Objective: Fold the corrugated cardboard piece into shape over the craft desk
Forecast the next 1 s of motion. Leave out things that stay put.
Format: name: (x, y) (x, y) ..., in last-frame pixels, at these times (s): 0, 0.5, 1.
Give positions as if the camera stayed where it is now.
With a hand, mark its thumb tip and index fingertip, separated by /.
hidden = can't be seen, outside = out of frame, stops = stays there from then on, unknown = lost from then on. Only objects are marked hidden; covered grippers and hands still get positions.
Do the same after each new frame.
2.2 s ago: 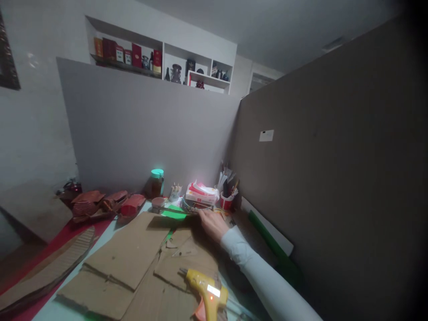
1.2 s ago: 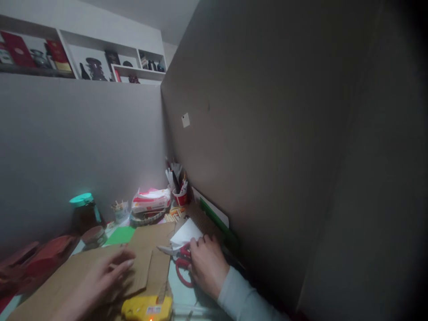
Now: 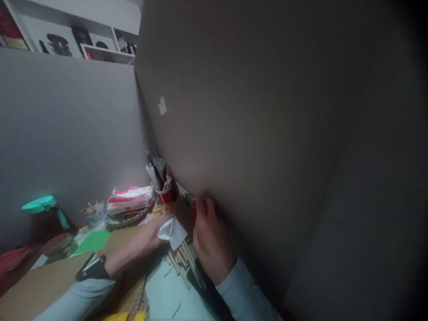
red-handled scissors: (195, 212) (158, 235) (155, 261)
corrugated cardboard piece with torn edge: (184, 215) (184, 215) (193, 224)
left hand: (176, 232)/(177, 220) (156, 215)/(153, 213) (186, 212)/(187, 199)
right hand: (202, 224)/(193, 201) (140, 263)/(145, 262) (135, 293)/(140, 287)

